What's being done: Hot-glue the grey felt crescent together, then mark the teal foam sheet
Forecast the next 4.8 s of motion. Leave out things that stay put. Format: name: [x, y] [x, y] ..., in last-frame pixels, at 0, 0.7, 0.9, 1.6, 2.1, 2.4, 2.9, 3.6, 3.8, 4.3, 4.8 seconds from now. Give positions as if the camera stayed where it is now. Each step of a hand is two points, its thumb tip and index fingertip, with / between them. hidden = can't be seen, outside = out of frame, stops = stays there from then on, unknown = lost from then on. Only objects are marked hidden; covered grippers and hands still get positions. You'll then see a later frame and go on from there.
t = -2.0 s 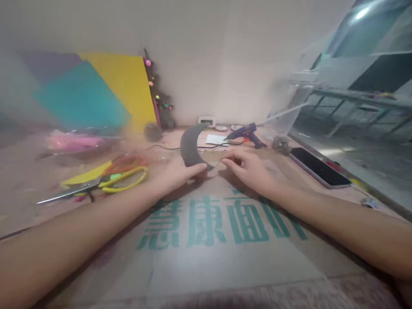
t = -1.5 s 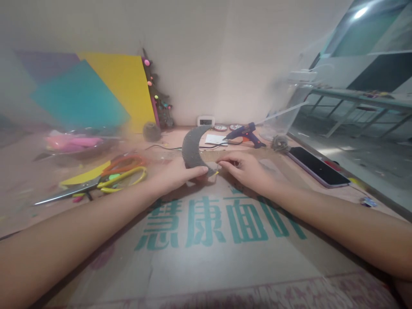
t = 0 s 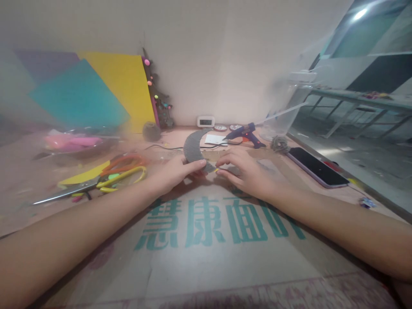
grey felt crescent: [191, 149] [193, 151] [192, 149] [193, 150] [196, 141] [192, 148] [189, 148] [190, 149] stops
left hand: [208, 161]/[205, 170] [207, 159]/[208, 168] [208, 162]/[208, 166] [208, 165]/[208, 165] [212, 164]/[209, 161] [210, 164]/[206, 173] [210, 164]/[202, 178] [210, 165]/[201, 180] stops
right hand: [218, 172]/[219, 169] [223, 169]/[219, 169] [222, 170]/[218, 172] [218, 174]/[216, 173] [221, 165]/[222, 169] [216, 174]/[218, 177] [216, 172]/[213, 174] [216, 173]/[215, 175] [216, 174]/[215, 176] stops

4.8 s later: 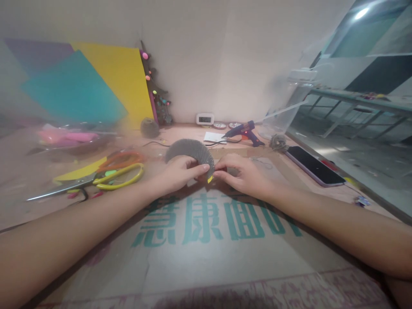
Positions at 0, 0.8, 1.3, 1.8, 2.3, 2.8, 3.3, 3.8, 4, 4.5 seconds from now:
left hand: [210, 165]/[200, 179] [212, 167]/[201, 174] [212, 166]/[202, 177] [209, 163]/[200, 172] [209, 163]/[196, 177] [209, 164]/[198, 178] [213, 177]/[201, 185] [208, 162]/[197, 177] [205, 154]/[197, 170] [204, 155]/[197, 168]
right hand: [214, 173]/[213, 176] [213, 173]/[215, 171] [214, 173]/[218, 171] [214, 169]/[213, 171] [212, 172]/[213, 180] [211, 173]/[213, 181] [213, 167]/[214, 171] [220, 155]/[219, 167] [228, 151]/[225, 160] [224, 155]/[224, 163]

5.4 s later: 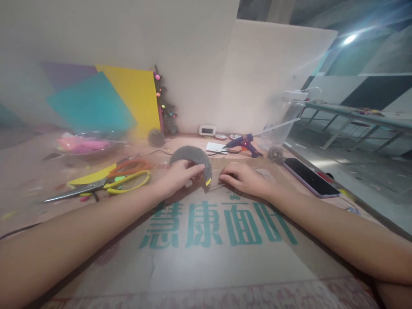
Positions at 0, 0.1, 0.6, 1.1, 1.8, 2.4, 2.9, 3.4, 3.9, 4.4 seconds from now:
grey felt crescent: [194, 154] [192, 153] [194, 152] [205, 158] [217, 163] [201, 153] stops
left hand: [205, 165]/[201, 175] [205, 164]/[201, 175] [202, 162]/[198, 172] [211, 173]/[203, 183] [210, 170]/[205, 181] [205, 161]/[200, 171] [206, 164]/[201, 173] stops
right hand: [220, 177]/[221, 182] [220, 178]/[221, 182] [220, 182]/[217, 181] [218, 178]/[216, 180] [217, 186]/[210, 183] [214, 184]/[213, 177] [218, 180]/[216, 182] [217, 179]/[213, 181] [229, 173]/[219, 173] [217, 181]/[214, 177]

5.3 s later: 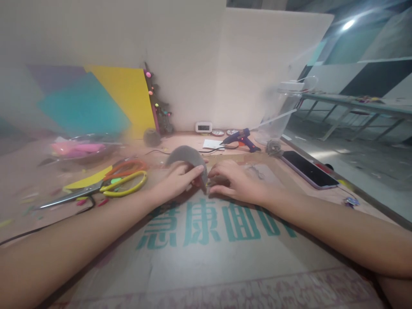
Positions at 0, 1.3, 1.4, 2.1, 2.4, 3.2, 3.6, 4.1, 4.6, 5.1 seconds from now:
piece of twine: [208, 185] [206, 189] [206, 189] [207, 183] [207, 180] [206, 179] [204, 179] [204, 191] [210, 188] [214, 195]
left hand: [205, 167]/[199, 183] [201, 164]/[196, 173] [201, 163]/[196, 172] [204, 164]/[199, 174] [201, 160]/[198, 170] [198, 159]/[192, 169] [197, 159]/[194, 166] [198, 161]/[195, 171] [201, 164]/[197, 176] [208, 171]/[200, 186]
right hand: [209, 192]/[209, 180] [212, 191]/[212, 192] [211, 192]/[212, 191] [208, 187]/[208, 188] [210, 181]/[212, 182] [211, 187]/[213, 188] [210, 187]/[211, 188] [212, 191]/[212, 192] [214, 180]/[217, 185] [211, 178]/[215, 186]

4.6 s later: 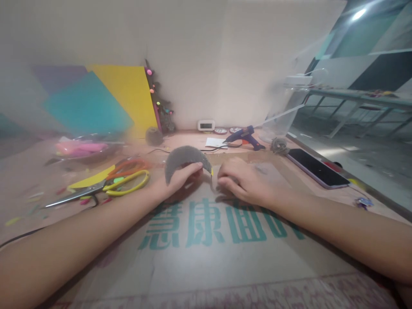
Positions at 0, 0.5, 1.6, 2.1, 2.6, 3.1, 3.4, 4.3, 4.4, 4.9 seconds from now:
grey felt crescent: [186, 154] [193, 157] [185, 152] [185, 152] [186, 155] [189, 156] [188, 155] [178, 145] stops
blue hot glue gun: [244, 134] [244, 134] [244, 134] [244, 134] [244, 134] [244, 138] [252, 129] [235, 158] stops
piece of twine: [213, 187] [217, 195] [228, 187] [227, 190] [230, 188] [232, 184] [231, 185] [217, 174] stops
left hand: [203, 163]/[200, 175] [210, 170]/[203, 186] [204, 162]/[199, 175] [203, 163]/[199, 174] [203, 164]/[200, 176] [205, 164]/[204, 176] [204, 164]/[203, 174] [194, 150]/[193, 162] [193, 149]/[193, 162] [192, 147]/[191, 160]

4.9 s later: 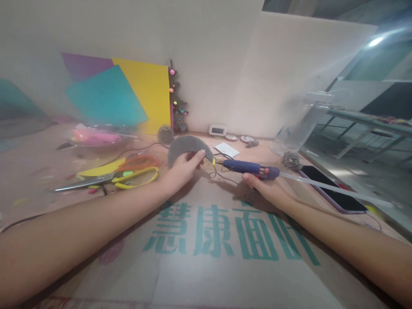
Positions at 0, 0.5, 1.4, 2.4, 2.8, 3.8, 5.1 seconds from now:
blue hot glue gun: [250, 168] [249, 169] [249, 169] [249, 168] [250, 162] [254, 145] [257, 145]
piece of twine: [227, 179] [226, 180] [227, 180] [226, 180] [227, 178] [239, 184] [219, 187]
right hand: [241, 173]/[251, 184] [239, 174]/[238, 173] [239, 173]/[237, 171] [240, 172]/[239, 174] [242, 166]/[248, 178] [259, 154]/[257, 149] [227, 199]/[229, 199]

